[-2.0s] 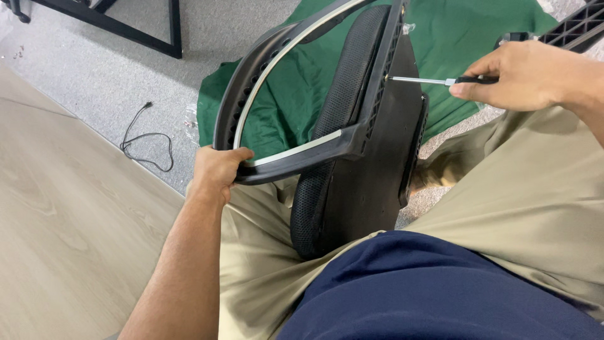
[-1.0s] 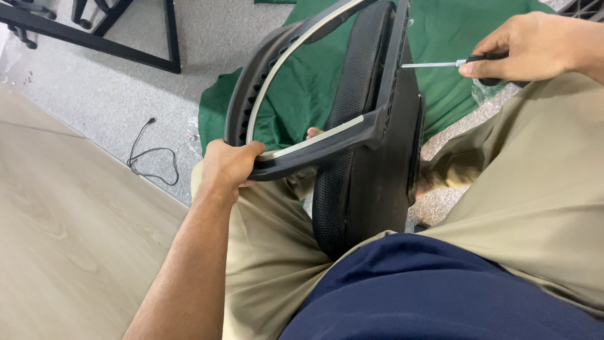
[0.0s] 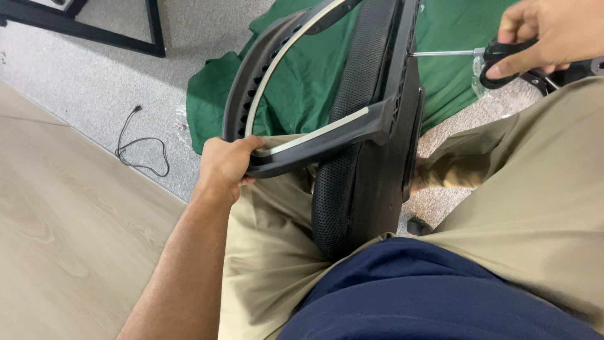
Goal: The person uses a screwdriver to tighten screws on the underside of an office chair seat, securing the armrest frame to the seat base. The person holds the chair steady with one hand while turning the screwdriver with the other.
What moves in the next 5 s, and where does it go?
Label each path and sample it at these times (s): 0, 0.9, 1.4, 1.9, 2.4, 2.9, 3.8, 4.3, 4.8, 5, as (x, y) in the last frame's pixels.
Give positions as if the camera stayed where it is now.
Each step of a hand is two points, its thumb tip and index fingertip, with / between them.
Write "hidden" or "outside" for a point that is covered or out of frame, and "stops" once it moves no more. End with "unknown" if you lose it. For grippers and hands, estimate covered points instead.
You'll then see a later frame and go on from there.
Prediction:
black-handled screwdriver: (483, 52) (475, 61) (474, 59) (482, 62) (475, 68) (479, 64) stops
black office chair seat with armrests: (372, 123) (366, 126) (365, 122) (364, 120) (363, 120) (366, 119) (367, 120) (363, 118) stops
left hand: (260, 138)/(255, 149) (253, 137)/(243, 144) (252, 136)/(245, 143) (250, 136)/(243, 141) (250, 134)/(243, 140) (248, 132)/(237, 138) (248, 128)/(241, 136) stops
right hand: (493, 73)/(511, 55) (485, 77)/(498, 62) (485, 59)/(505, 71) (484, 75)/(495, 65) (486, 85)/(494, 76) (486, 82)/(494, 80) (491, 79)/(504, 72) (490, 80)/(503, 72) (473, 65)/(486, 81) (484, 78)/(498, 65)

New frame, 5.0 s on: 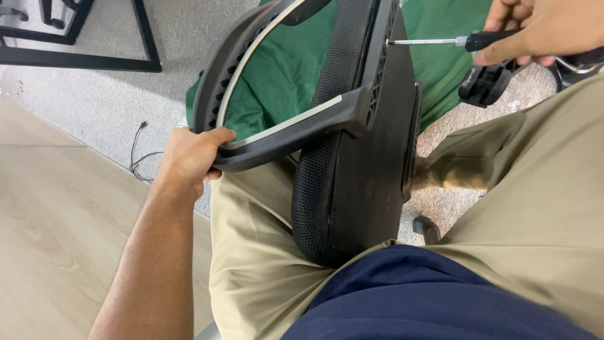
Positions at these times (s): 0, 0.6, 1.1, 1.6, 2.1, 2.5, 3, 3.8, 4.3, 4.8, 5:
black-handled screwdriver: (472, 42) (469, 49) (474, 40) (456, 45) (461, 46) (474, 38) (469, 45) (470, 37) (468, 47) (461, 48) (470, 36)
left hand: (231, 133)/(225, 142) (228, 130)/(223, 142) (222, 125)/(215, 138) (222, 128)/(218, 140) (233, 138)/(226, 139) (232, 138)/(223, 127) (225, 135)/(212, 119) (218, 129)/(205, 116) stops
right hand: (479, 57)/(493, 41) (468, 70)/(485, 57) (482, 56)/(496, 54) (465, 56)/(487, 62) (471, 56)/(484, 55) (475, 56)/(483, 37) (478, 65)/(493, 54) (477, 54)/(484, 42) (476, 69)/(489, 60) (469, 50)/(484, 63) (484, 55)/(492, 46)

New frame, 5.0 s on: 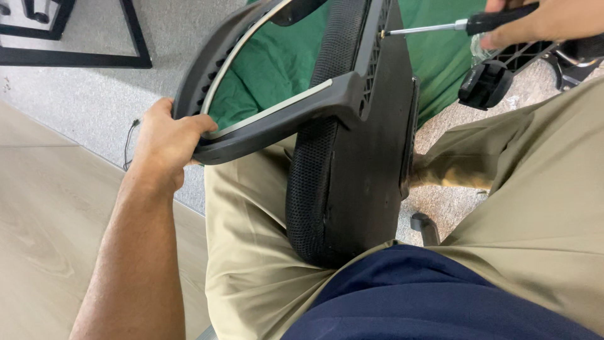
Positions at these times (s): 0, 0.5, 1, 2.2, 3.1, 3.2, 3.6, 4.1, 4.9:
black-handled screwdriver: (472, 25) (470, 35) (464, 44) (450, 50) (466, 43) (467, 40) (455, 57) (463, 44) (466, 46)
black office chair seat with armrests: (341, 97) (343, 100) (342, 98) (342, 109) (352, 106) (353, 105) (350, 106) (353, 108) (357, 111)
left hand: (209, 123)/(198, 114) (210, 126)/(201, 117) (210, 127)/(197, 116) (214, 127)/(199, 113) (225, 127)/(203, 113) (226, 129)/(201, 112) (225, 130)/(202, 115) (228, 131)/(203, 114) (231, 135)/(206, 115)
right hand: (487, 44)/(495, 35) (473, 59)/(486, 39) (464, 47)/(476, 56) (453, 47)/(460, 59) (472, 66)/(485, 53) (474, 57)/(482, 34) (454, 60)/(461, 75) (468, 59)/(473, 42) (471, 56)/(472, 51)

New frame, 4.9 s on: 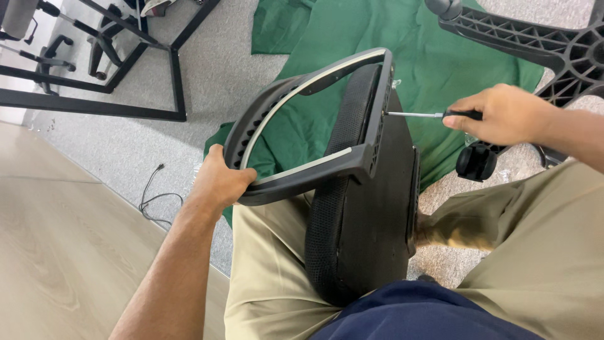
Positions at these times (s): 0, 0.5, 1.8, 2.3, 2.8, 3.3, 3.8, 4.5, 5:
left hand: (250, 175)/(230, 157) (251, 177)/(229, 160) (254, 175)/(230, 157) (252, 174)/(229, 154) (250, 175)/(234, 161) (251, 175)/(232, 158) (248, 175)/(235, 162) (252, 176)/(239, 165) (249, 177)/(238, 166)
right hand: (451, 122)/(453, 118) (458, 114)/(465, 102) (454, 121)/(467, 127) (455, 117)/(458, 103) (457, 115)/(462, 97) (459, 131)/(462, 111) (457, 123)/(464, 120) (462, 137)/(467, 124) (457, 119)/(465, 99)

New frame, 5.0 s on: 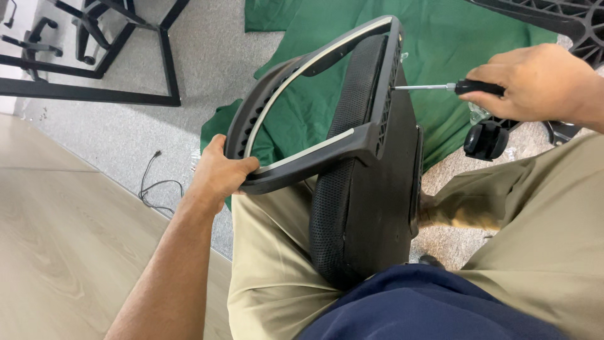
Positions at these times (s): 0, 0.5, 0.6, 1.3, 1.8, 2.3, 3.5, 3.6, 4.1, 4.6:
black-handled screwdriver: (459, 87) (453, 92) (453, 87) (458, 73) (465, 94) (463, 100) (456, 83) (458, 89) (459, 79) (462, 82)
right hand: (466, 100)/(474, 79) (466, 108)/(474, 97) (465, 100)/(473, 81) (462, 89)/(472, 64) (470, 111)/(483, 100) (467, 121)/(476, 110) (466, 100)/(465, 77) (468, 105)/(471, 84) (474, 95)/(483, 74) (477, 99)/(490, 83)

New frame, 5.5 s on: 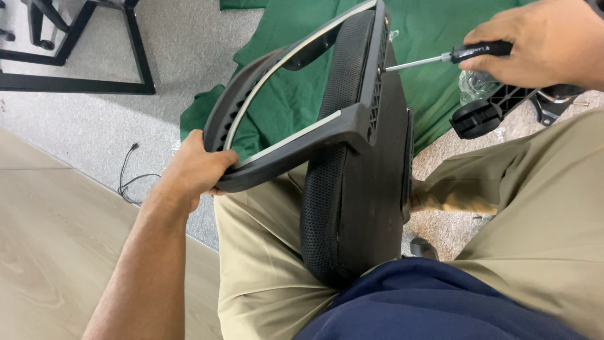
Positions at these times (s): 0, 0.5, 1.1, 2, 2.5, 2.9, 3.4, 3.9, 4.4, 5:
black-handled screwdriver: (455, 55) (455, 53) (457, 53) (450, 79) (451, 84) (459, 63) (449, 65) (447, 75) (452, 82) (452, 79)
right hand: (463, 68)/(470, 44) (464, 67)/(469, 40) (466, 69)/(474, 45) (456, 95)/(464, 87) (457, 86)/(460, 95) (469, 76)/(477, 53) (464, 73)/(468, 56) (463, 95)/(473, 78) (462, 92)/(471, 91) (462, 97)/(469, 86)

